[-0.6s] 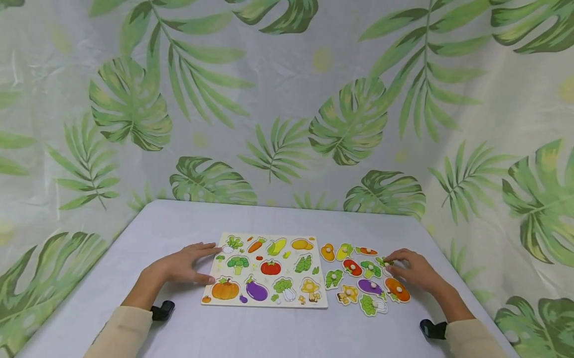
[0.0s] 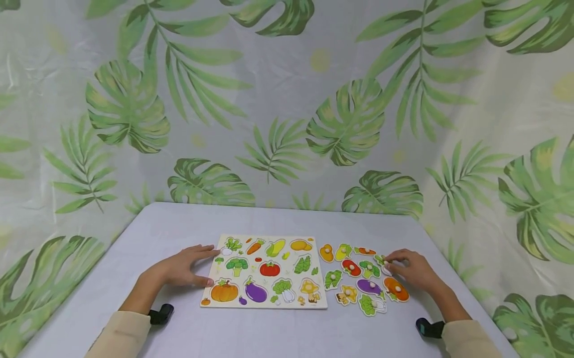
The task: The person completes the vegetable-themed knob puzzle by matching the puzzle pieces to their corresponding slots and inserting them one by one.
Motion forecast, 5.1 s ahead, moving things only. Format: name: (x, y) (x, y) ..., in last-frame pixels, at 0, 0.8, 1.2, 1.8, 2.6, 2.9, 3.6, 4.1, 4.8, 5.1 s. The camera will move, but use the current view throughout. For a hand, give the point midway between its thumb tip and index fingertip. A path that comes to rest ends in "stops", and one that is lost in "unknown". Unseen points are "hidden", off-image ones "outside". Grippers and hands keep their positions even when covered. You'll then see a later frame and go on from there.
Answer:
white radish puzzle piece: (383, 265) (362, 251) (341, 244) (306, 240) (272, 242) (261, 241) (236, 245) (227, 246) stops
right hand: (386, 263) (365, 249) (345, 242) (310, 239) (278, 240) (267, 240) (242, 242) (234, 244) stops

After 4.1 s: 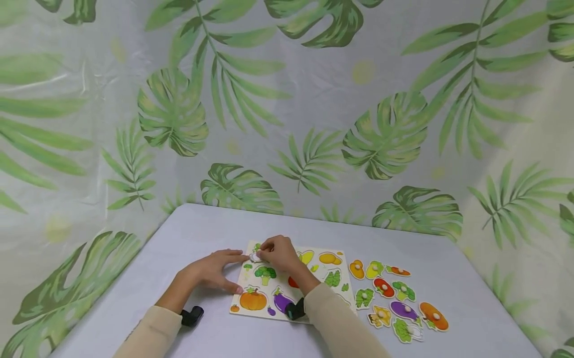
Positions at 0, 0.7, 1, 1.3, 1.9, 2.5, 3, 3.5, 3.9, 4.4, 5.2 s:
right hand: (263, 251) (261, 252) (262, 252) (264, 250) (284, 246) (320, 244) (349, 242) (380, 248) (395, 253) (404, 260) (408, 271)

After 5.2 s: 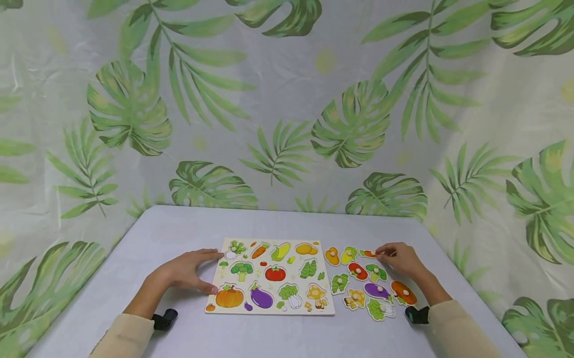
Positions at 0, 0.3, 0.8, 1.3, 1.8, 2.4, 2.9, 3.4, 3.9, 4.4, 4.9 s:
orange carrot puzzle piece: (370, 254) (370, 253) (370, 252) (373, 251) (372, 250) (361, 245) (347, 242) (331, 240) (315, 240) (298, 243) (284, 246)
right hand: (380, 254) (376, 254) (373, 253) (376, 253) (374, 250) (360, 244) (348, 241) (333, 240) (317, 239) (302, 241) (288, 245)

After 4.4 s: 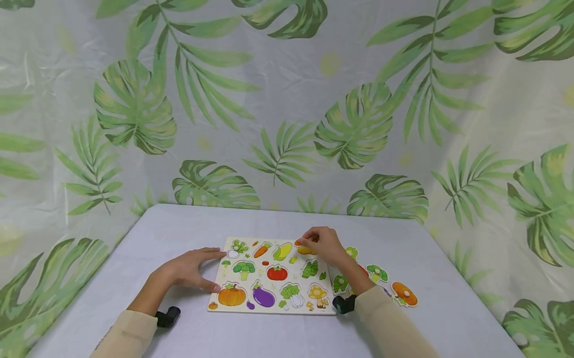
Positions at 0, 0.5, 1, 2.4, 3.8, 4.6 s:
orange carrot puzzle piece: (300, 243) (287, 246) (277, 248) (261, 251) stops
right hand: (304, 241) (290, 244) (280, 246) (264, 250) (278, 244) (318, 242)

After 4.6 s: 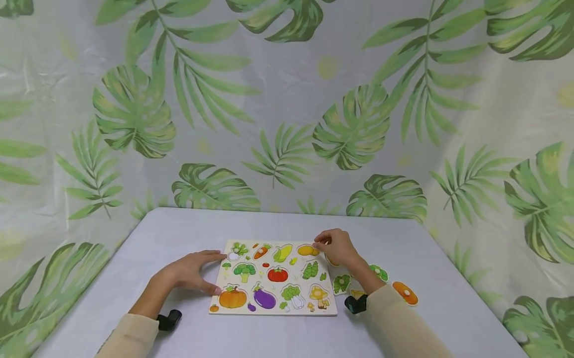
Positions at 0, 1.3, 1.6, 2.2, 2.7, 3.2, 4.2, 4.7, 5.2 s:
yellow corn puzzle piece: (349, 257) (349, 257) (349, 257) (348, 258) (349, 252) (353, 252) (337, 247) (325, 244) (312, 244)
right hand: (317, 243) (354, 252) (356, 255) (351, 255) (354, 251) (354, 250) (341, 245) (329, 242) (317, 242)

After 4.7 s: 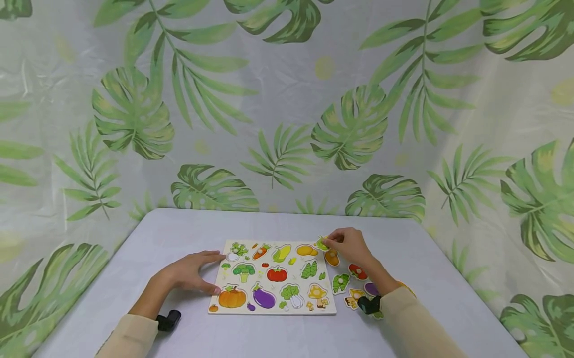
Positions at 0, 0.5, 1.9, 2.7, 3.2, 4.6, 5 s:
yellow corn puzzle piece: (324, 244) (311, 244) (282, 252) stops
right hand: (328, 242) (316, 242) (288, 248) (285, 251) (286, 252) (308, 244) (319, 243)

